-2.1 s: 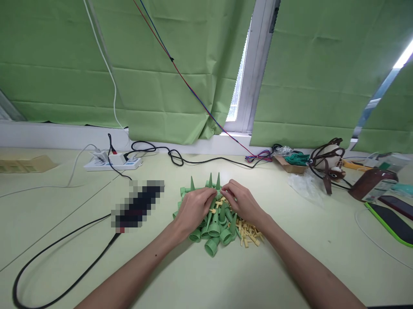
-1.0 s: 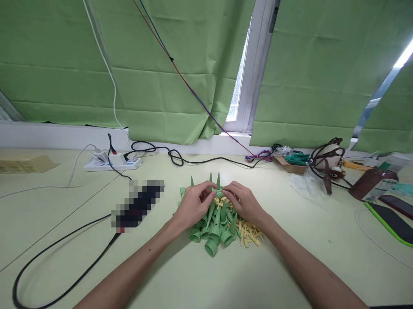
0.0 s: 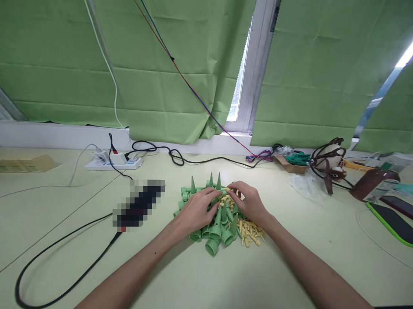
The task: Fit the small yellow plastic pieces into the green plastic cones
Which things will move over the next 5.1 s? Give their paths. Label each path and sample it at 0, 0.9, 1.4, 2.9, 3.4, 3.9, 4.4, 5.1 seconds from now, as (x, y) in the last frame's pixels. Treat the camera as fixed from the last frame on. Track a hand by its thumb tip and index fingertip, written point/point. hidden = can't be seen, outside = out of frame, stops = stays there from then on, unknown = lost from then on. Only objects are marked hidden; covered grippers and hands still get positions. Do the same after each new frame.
left hand: (218, 203)/(225, 197) (220, 201)/(222, 190) (215, 197)/(220, 188) (217, 196)/(224, 188) stops
right hand: (229, 191)/(227, 190) (231, 190)/(226, 189) (229, 192)/(225, 192) (227, 195)/(224, 193) (227, 195)/(223, 192) (227, 194)/(223, 194) (228, 193)/(226, 200) (227, 194)/(223, 194)

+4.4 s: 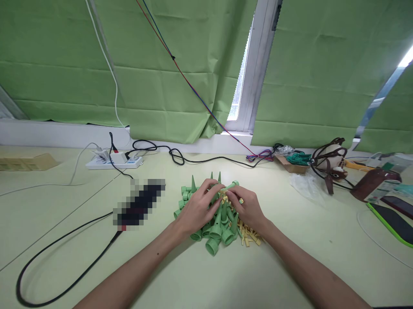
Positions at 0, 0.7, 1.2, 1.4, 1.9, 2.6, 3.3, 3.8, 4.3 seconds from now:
right hand: (228, 192)/(226, 199) (228, 194)/(223, 193) (228, 192)/(227, 200) (228, 192)/(232, 205) (226, 195)/(224, 194) (228, 192)/(225, 195) (228, 192)/(230, 204) (226, 195)/(224, 191) (228, 193)/(228, 203)

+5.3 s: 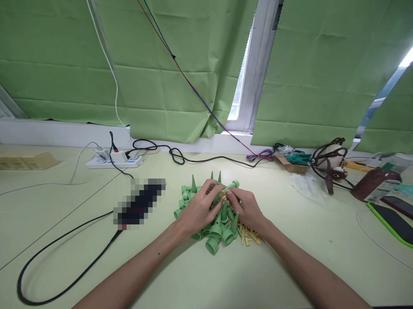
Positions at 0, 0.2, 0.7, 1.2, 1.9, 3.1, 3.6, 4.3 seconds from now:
right hand: (228, 192)/(231, 204) (228, 192)/(227, 199) (227, 193)/(226, 199) (226, 194)/(225, 195) (228, 194)/(226, 201) (228, 194)/(225, 199) (228, 194)/(225, 202) (227, 194)/(229, 206)

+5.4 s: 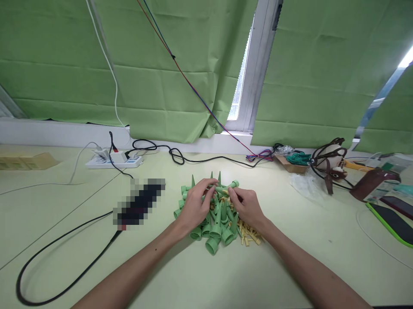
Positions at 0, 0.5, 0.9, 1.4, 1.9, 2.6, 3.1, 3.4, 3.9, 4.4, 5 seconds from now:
green plastic cone: (220, 191) (217, 190) (217, 191) (216, 191) (216, 191) (216, 191) (218, 192) (216, 187) (216, 187) (222, 186) (229, 184)
small yellow plastic piece: (226, 191) (225, 195) (224, 197) (224, 198) (223, 198) (223, 198) (225, 194) (224, 195) (224, 195) (225, 193) (235, 185)
left hand: (215, 188)/(220, 185) (213, 185)/(217, 184) (213, 185)/(216, 185) (213, 185)/(216, 186) (213, 185)/(216, 185) (213, 185)/(216, 186) (217, 192)/(223, 189) (217, 195)/(225, 191) (218, 196)/(226, 193) (217, 197)/(231, 188) (216, 194)/(222, 183)
right hand: (229, 189)/(237, 204) (225, 198)/(222, 196) (226, 199)/(222, 200) (227, 199)/(222, 200) (227, 199)/(221, 200) (226, 199)/(221, 200) (225, 195)/(223, 196) (225, 196)/(223, 197) (225, 196)/(225, 200) (227, 195)/(223, 194) (232, 186)/(231, 185)

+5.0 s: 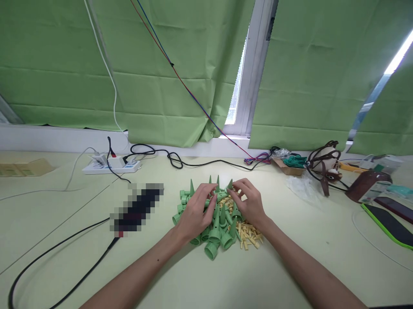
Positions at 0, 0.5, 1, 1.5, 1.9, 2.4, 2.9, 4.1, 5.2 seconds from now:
green plastic cone: (228, 188) (238, 177) (219, 184) stops
small yellow plastic piece: (233, 189) (240, 183) (223, 180) stops
green plastic cone: (228, 190) (228, 190) (228, 190) (228, 190) (228, 190) (228, 192) (232, 185) (212, 190) (213, 190)
left hand: (215, 198)/(220, 187) (220, 203)/(226, 200) (230, 219)/(225, 229) (230, 220)/(220, 232) (228, 220)/(219, 231) (223, 220)/(232, 219) (226, 211)/(227, 206) (217, 192)/(218, 194) (209, 186)/(212, 191)
right hand: (231, 190)/(230, 189) (244, 171)/(245, 176) (225, 172)/(226, 177) (221, 176)/(222, 177) (231, 175)/(232, 179) (232, 185)/(233, 186) (240, 179)/(240, 183) (232, 195)/(222, 189) (227, 200)/(223, 203)

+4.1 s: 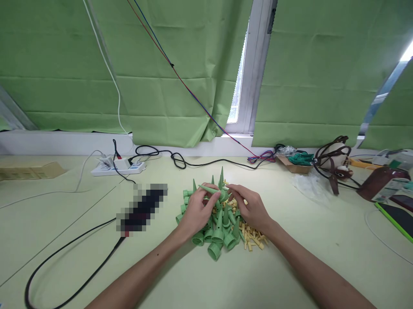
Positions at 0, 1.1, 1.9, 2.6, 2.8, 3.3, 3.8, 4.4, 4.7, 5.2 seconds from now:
small yellow plastic piece: hidden hidden hidden (231, 197) (228, 193) (222, 197) stops
left hand: (219, 191)/(220, 194) (211, 186)/(215, 191) (211, 187)/(215, 192) (211, 186)/(214, 189) (213, 188)/(214, 189) (215, 190)/(218, 191) stops
right hand: (235, 194)/(225, 189) (230, 200)/(226, 203) (231, 200)/(229, 204) (234, 195)/(232, 198) (233, 193)/(230, 195) (229, 197)/(225, 198) (229, 197)/(224, 199) (228, 198)/(224, 199) stops

